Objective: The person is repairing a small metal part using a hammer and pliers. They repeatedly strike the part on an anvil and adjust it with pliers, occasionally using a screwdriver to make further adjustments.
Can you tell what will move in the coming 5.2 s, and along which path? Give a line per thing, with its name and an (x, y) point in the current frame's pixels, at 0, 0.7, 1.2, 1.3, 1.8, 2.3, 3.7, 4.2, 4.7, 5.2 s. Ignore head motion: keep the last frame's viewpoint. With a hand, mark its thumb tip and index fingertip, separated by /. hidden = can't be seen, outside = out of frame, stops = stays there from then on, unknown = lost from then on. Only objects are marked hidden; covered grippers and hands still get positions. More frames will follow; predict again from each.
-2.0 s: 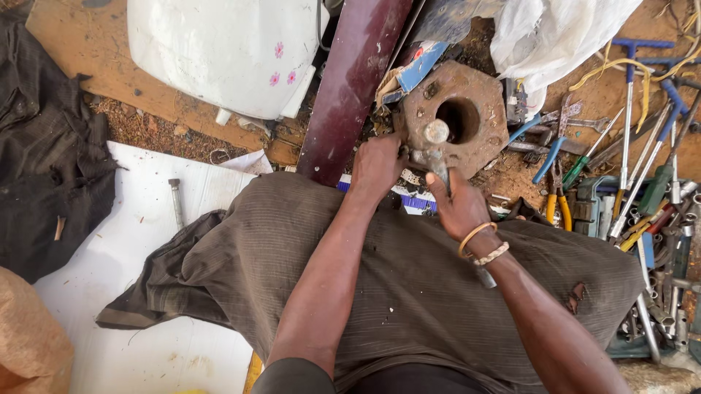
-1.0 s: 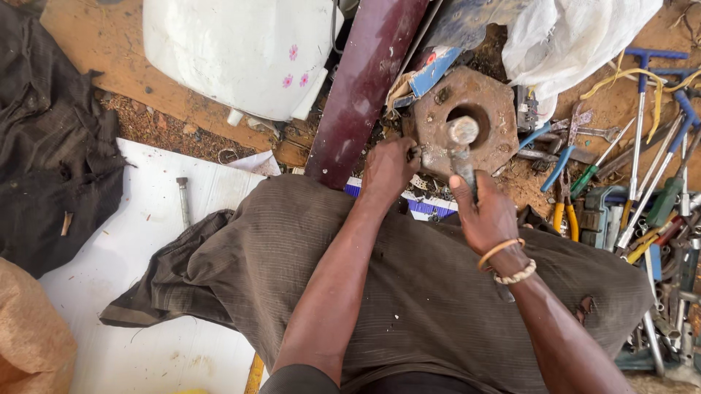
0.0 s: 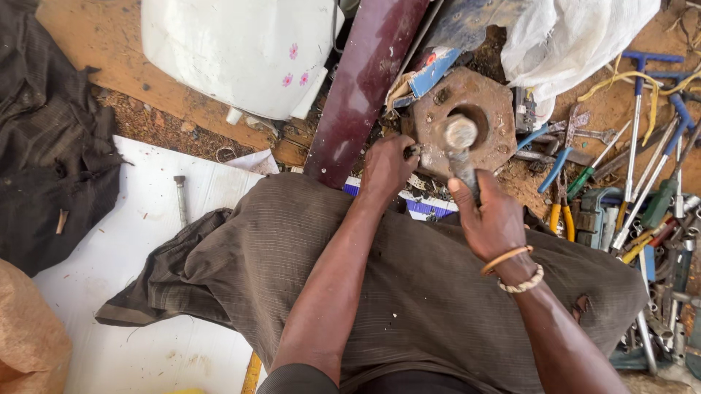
metal-handled hammer: (462, 169) (470, 172) (448, 173) (459, 166) (465, 172) (458, 213) (483, 207) stops
yellow-handled pliers: (560, 207) (560, 207) (560, 207) (560, 207) (560, 207) (560, 207) (664, 243) outside (607, 221) (610, 227)
small dark metal part: (411, 151) (411, 152) (408, 155) (406, 158) (413, 156) (422, 150) (490, 206) (569, 210) (684, 195) (667, 207)
left hand: (413, 159)/(411, 145) (414, 161)/(409, 144) (412, 162)/(409, 148) (412, 164)/(409, 147) (414, 164)/(411, 148) (432, 156)/(422, 142) (510, 210)/(490, 196) (577, 203)/(568, 196) (699, 204)/(689, 179) (677, 219)/(674, 192)
right hand: (457, 182)/(468, 191) (448, 177)/(459, 184) (439, 176)/(456, 186) (443, 173)/(463, 180) (455, 191)/(471, 194) (482, 211)/(462, 232) (659, 220)/(669, 215) outside (626, 228)/(605, 215) (629, 243)/(620, 207)

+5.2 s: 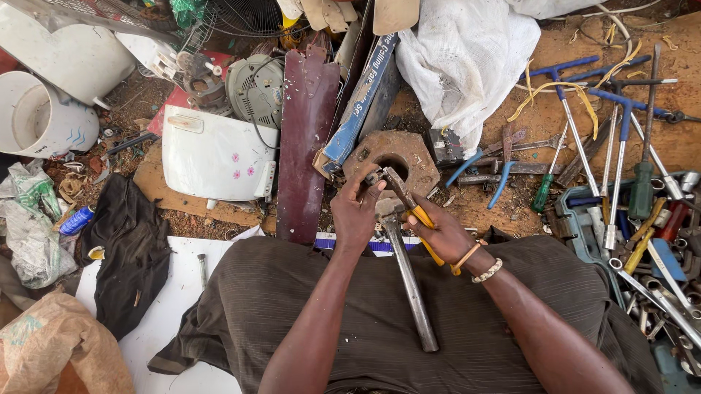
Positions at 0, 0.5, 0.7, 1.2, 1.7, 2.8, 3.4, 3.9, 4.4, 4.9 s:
yellow-handled pliers: (419, 214) (414, 210) (410, 211) (408, 214) (407, 224) (412, 203) (406, 208) (406, 215) (406, 226) (464, 182)
small dark metal part: (373, 178) (372, 181) (375, 187) (369, 189) (355, 208) (362, 176) (361, 170) (364, 180) (361, 197) (333, 198)
left hand: (385, 185)/(376, 166) (378, 181)/(375, 169) (369, 175)/(381, 182) (364, 177)/(371, 190) (349, 187)/(361, 210) (374, 180)/(369, 168) (362, 166)/(365, 172) (366, 167)/(363, 178) (363, 181)/(355, 194) (330, 188)/(336, 193)
right hand: (409, 221)/(416, 195) (406, 218)/(410, 195) (404, 217)/(409, 197) (394, 221)/(400, 203) (404, 223)/(401, 196) (402, 203)/(397, 175) (399, 210)/(391, 180) (396, 216)/(413, 212) (406, 223)/(408, 204) (434, 195)/(452, 174)

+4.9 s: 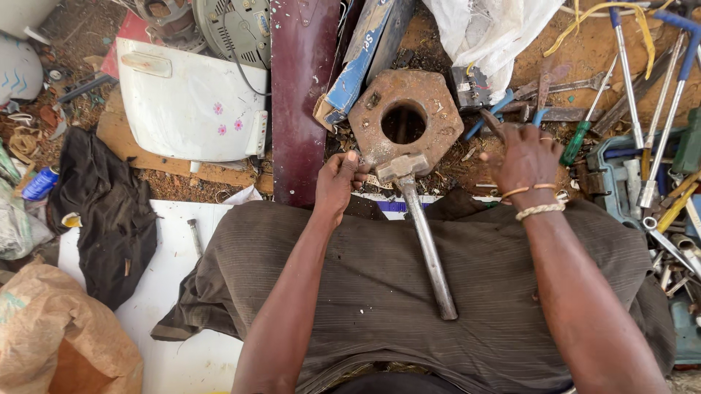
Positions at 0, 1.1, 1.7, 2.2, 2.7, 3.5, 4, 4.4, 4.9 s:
metal-handled hammer: (411, 198) (377, 183) (354, 153) (350, 149) (361, 146) (363, 159) (367, 160) (390, 131) (378, 144)
yellow-handled pliers: (506, 140) (478, 152) stops
small dark metal part: (359, 167) (307, 146) (298, 147) stops
left hand: (356, 155)/(361, 160) (299, 142)/(300, 150) (292, 139)/(293, 148) (289, 138)/(291, 147) (291, 138)/(292, 146) (289, 140)/(290, 147) (291, 136)/(292, 144) (293, 139)/(294, 148) (292, 141)/(293, 150)
right hand: (480, 161)/(502, 135) (333, 204)/(333, 190) (300, 176)/(324, 146) (290, 170)/(306, 140) (305, 169)/(323, 136) (291, 175)/(312, 144) (300, 173)/(323, 143) (273, 162)/(305, 125) (264, 165)/(284, 124)

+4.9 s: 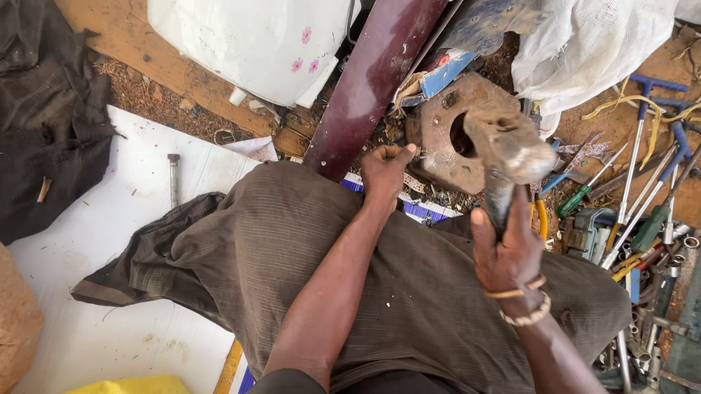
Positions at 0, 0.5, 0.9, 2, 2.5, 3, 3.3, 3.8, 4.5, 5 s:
metal-handled hammer: (502, 186) (488, 212) (496, 230) stops
yellow-handled pliers: (539, 206) (539, 206) (554, 207) (583, 226) (582, 225) (595, 224) (598, 233) (607, 230) (574, 222) (576, 218)
small dark metal part: (417, 152) (421, 160) (444, 182) (615, 267) (614, 261) (602, 263) (609, 273) (605, 253) (590, 257) (607, 247)
left hand: (412, 148)/(406, 157) (421, 158)/(415, 152) (439, 155)/(448, 160) (660, 292)/(634, 260) (638, 286)/(613, 258) (639, 292)/(617, 258) (628, 297)/(620, 267) (601, 256)/(581, 238) (599, 263)/(592, 250) (628, 260)/(590, 237)
right hand: (473, 205)/(513, 167) (497, 233)/(482, 225) (565, 226)/(582, 210) (608, 268)/(598, 258) (608, 267)/(599, 253) (611, 263)/(617, 244) (617, 274)/(616, 252) (630, 273)/(628, 252) (604, 258)/(599, 248) (609, 251)/(602, 241)

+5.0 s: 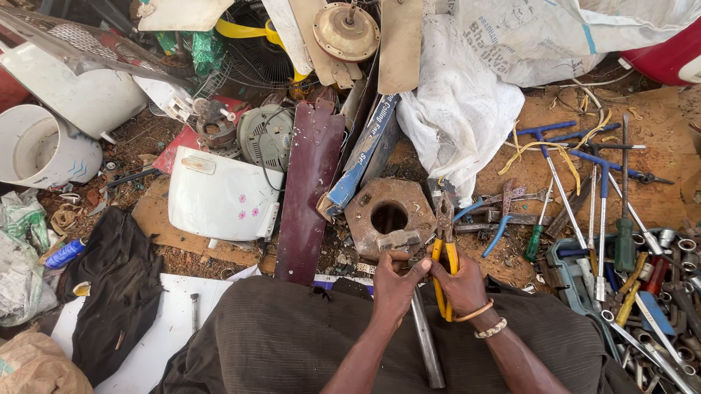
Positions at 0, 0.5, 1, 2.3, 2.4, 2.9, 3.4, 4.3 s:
yellow-handled pliers: (445, 247) (447, 252) (427, 261) (418, 270) (418, 275) (415, 298) (418, 290) (421, 281)
small dark metal part: (416, 259) (389, 250) (383, 225) (382, 238) (380, 243) (371, 285) (372, 279) (363, 261)
left hand: (429, 263)/(408, 256) (407, 248)/(400, 247) (380, 225)/(377, 225) (373, 223)/(380, 250) (374, 228)/(376, 257) (370, 265)/(376, 286) (366, 262)/(383, 276) (374, 275)/(375, 252)
right hand: (428, 262)/(431, 256) (439, 255)/(434, 258) (423, 269)/(426, 243) (414, 279)/(420, 265) (416, 286)/(421, 267) (421, 303)/(417, 278) (419, 294)/(416, 271) (414, 288)/(407, 259)

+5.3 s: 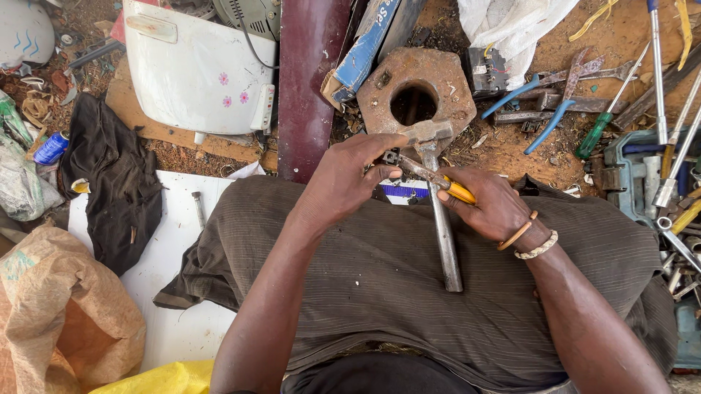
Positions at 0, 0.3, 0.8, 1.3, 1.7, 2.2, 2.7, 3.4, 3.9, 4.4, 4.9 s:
small dark metal part: (391, 158) (389, 169) (393, 163) (394, 163) (386, 195) (393, 160) (397, 169) (385, 167) (383, 160) (395, 177) (394, 162)
left hand: (402, 173)/(407, 133) (390, 181)/(389, 145) (393, 172)/(388, 133) (398, 184)/(368, 154) (393, 170)/(372, 215) (406, 177)/(389, 145) (403, 183)/(383, 164) (383, 153)/(368, 188) (392, 175)/(369, 142) (387, 156)/(385, 201) (405, 177)/(385, 148)
right hand: (438, 196)/(440, 173) (426, 202)/(439, 196) (426, 190)/(444, 181) (433, 191)/(443, 174) (463, 194)/(466, 165) (457, 175)/(462, 158) (454, 184)/(455, 162) (447, 180)/(455, 158) (435, 188)/(444, 168) (457, 174)/(457, 156) (446, 185)/(449, 163)

